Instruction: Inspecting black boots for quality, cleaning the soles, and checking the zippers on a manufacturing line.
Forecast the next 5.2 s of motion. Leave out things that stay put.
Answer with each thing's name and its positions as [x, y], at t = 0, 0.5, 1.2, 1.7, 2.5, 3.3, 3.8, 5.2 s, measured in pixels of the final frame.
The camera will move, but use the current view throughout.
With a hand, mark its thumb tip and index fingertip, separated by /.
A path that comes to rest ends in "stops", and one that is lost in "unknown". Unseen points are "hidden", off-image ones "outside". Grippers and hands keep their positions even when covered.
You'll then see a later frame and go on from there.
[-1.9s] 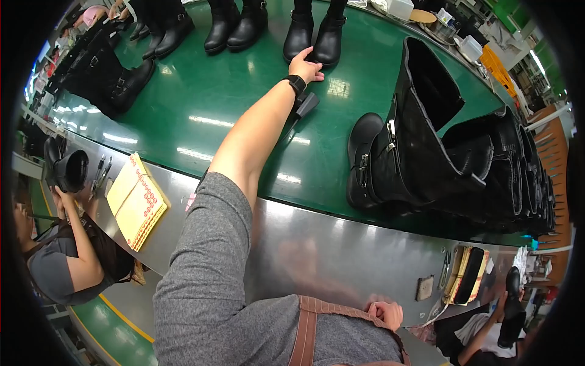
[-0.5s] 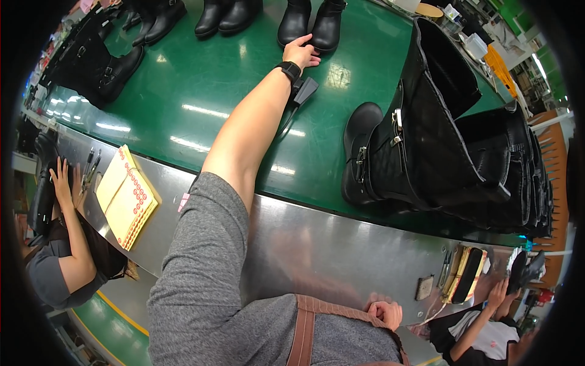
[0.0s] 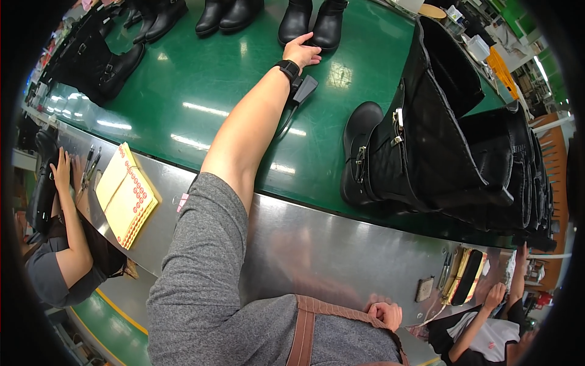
black buckled boot: [329, 24] [329, 24] [329, 24] [322, 20] [269, 176] [205, 283] outside [165, 359]
brown rubber cleaning block: [424, 289] [424, 289] [424, 289] [424, 289] [424, 289] [424, 271] [238, 365] [395, 288]
left hand: [321, 50]/[311, 35] [315, 50]/[308, 36] [314, 48]/[306, 35] [326, 46]/[295, 25] [205, 181]/[204, 174] [252, 237]/[211, 193] [251, 321]/[199, 313] [229, 313]/[179, 288]
right hand: [372, 306]/[374, 309] [372, 306]/[374, 309] [372, 307]/[374, 311] [372, 306]/[375, 309] [372, 296]/[375, 297] [418, 270]/[432, 261] [228, 355]/[235, 349] [387, 281]/[397, 272]

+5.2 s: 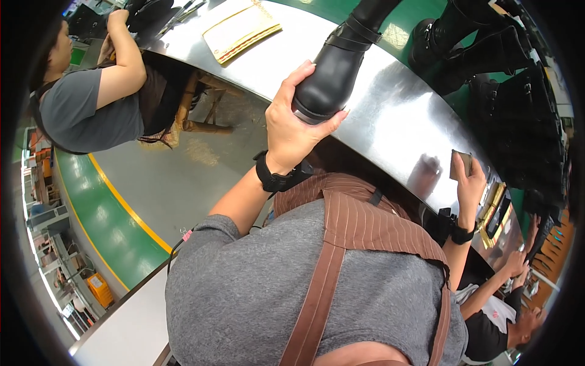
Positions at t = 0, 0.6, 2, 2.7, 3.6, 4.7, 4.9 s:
black buckled boot: [344, 50] [379, 54] [380, 56] [385, 59] [342, 38] [469, 50] [454, 31]
brown rubber cleaning block: [461, 165] [362, 113] [360, 110] [376, 113] [463, 167] [461, 178] [461, 178]
left hand: [344, 114]/[313, 66] [357, 116]/[345, 72] [363, 118]/[350, 75] [368, 119]/[349, 72] [339, 94]/[305, 52] [384, 101]/[344, 29] [371, 105]/[324, 32]
right hand: [456, 155]/[461, 154] [347, 111]/[364, 104] [346, 115]/[366, 107] [359, 115]/[379, 117] [459, 157]/[465, 158] [416, 116]/[425, 120] [342, 86]/[384, 84]

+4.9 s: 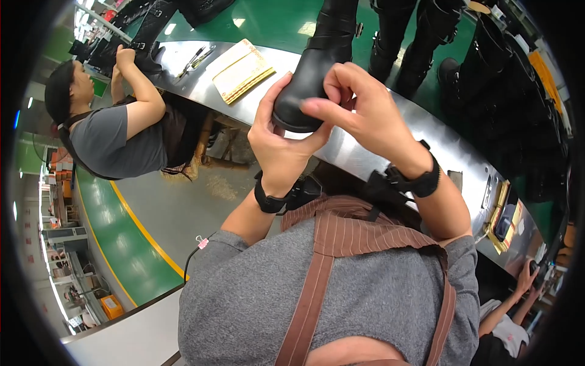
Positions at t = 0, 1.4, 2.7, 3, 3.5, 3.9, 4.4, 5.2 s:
black buckled boot: [325, 48] outside hidden hidden outside stops
pair of tall black boots: [409, 41] [409, 41] [409, 41] [409, 41] [409, 41] [365, 5] outside outside
left hand: [333, 122]/[288, 73] [364, 1]/[360, 0] [370, 121]/[364, 125] [374, 135]/[368, 138] [406, 73]/[383, 34] [370, 19]/[354, 15] [312, 11]/[289, 6] [382, 54]/[378, 53]
right hand: [299, 109]/[337, 103] [410, 210]/[416, 211] [415, 177]/[420, 182] [416, 176]/[421, 182] [415, 180]/[419, 189] [415, 182]/[419, 193] [416, 184]/[421, 188] [450, 198]/[456, 196]

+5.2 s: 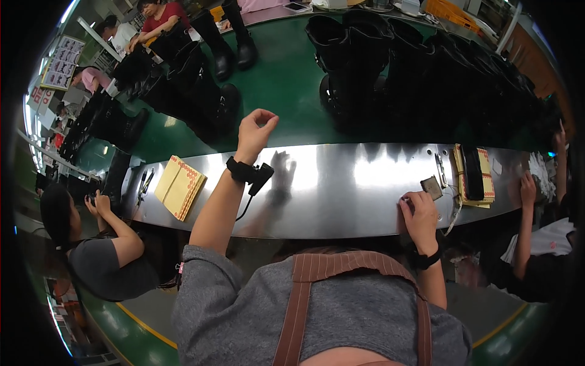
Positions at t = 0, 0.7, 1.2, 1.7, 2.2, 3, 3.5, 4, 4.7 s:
black buckled boot: [243, 41] [243, 41] [243, 41] [243, 41] [236, 47] [233, 92] [245, 217] [248, 215] [253, 209]
folded white cloth: hidden [501, 164] [501, 170] [401, 216] [395, 217] [393, 205] [321, 229] [298, 236] [291, 241]
left hand: [276, 118]/[274, 118] [292, 157]/[291, 160] [299, 148]/[298, 151] [255, 71]/[237, 72] [249, 72]/[233, 69] [253, 113]/[233, 106] [292, 238]/[264, 216] [297, 238]/[270, 215] [303, 237]/[278, 214]
right hand: [404, 202]/[408, 197] [504, 179]/[506, 176] [499, 168]/[504, 163] [403, 214]/[408, 213] [393, 220]/[400, 216] [390, 205]/[396, 199] [298, 240]/[306, 228] [279, 243]/[290, 233] [277, 245]/[283, 238]

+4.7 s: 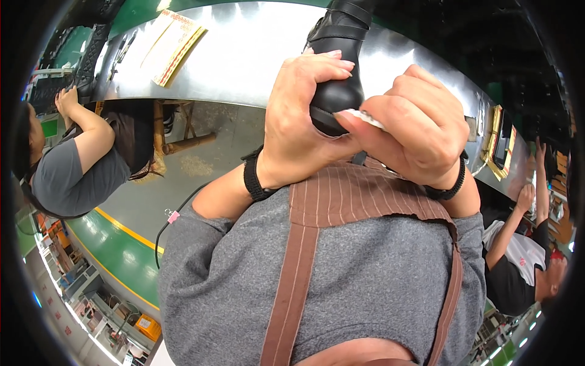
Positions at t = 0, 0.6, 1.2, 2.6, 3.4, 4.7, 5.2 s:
black buckled boot: [340, 38] [336, 35] [342, 33] [244, 17] outside outside outside
folded white cloth: [364, 118] [387, 118] [336, 111] [411, 94] [404, 99] [417, 142] [414, 124]
left hand: [358, 119]/[347, 72] [353, 119]/[339, 67] [359, 122]/[342, 70] [266, 95]/[239, 47] [240, 102]/[220, 59] outside [325, 13]/outside
right hand: [338, 119]/[364, 110] [359, 117]/[380, 107] [333, 118]/[359, 104] [407, 84]/[404, 81] [399, 87]/[402, 98] [413, 140]/[420, 146] [416, 121]/[420, 123]

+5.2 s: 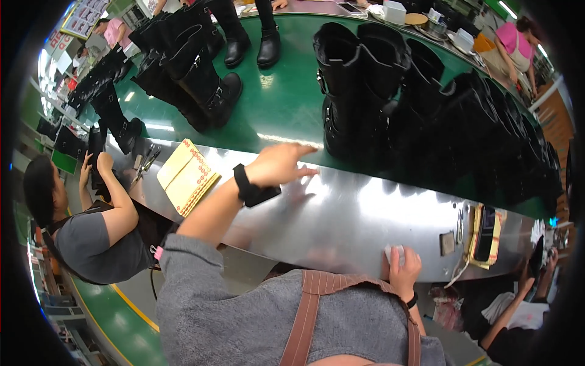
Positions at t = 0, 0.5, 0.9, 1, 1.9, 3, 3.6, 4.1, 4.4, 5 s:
folded white cloth: [393, 253] [395, 253] [399, 248] [398, 248] [397, 248] [392, 249] [396, 249] [390, 249] [387, 246] [408, 249]
left hand: [313, 172]/[311, 149] [319, 212]/[316, 192] [336, 221]/[334, 215] [337, 222]/[335, 216] [339, 222]/[343, 212] [323, 304]/[345, 300] outside outside [332, 297]/[356, 265] [317, 212]/[326, 204]
right hand: [395, 250]/[399, 250] [391, 247]/[399, 245] [391, 247]/[402, 239] [390, 248]/[402, 238] [389, 248]/[401, 236] [381, 250]/[394, 241] [387, 248]/[398, 238] [379, 251]/[391, 242] [376, 249]/[391, 239] [398, 251]/[414, 240]

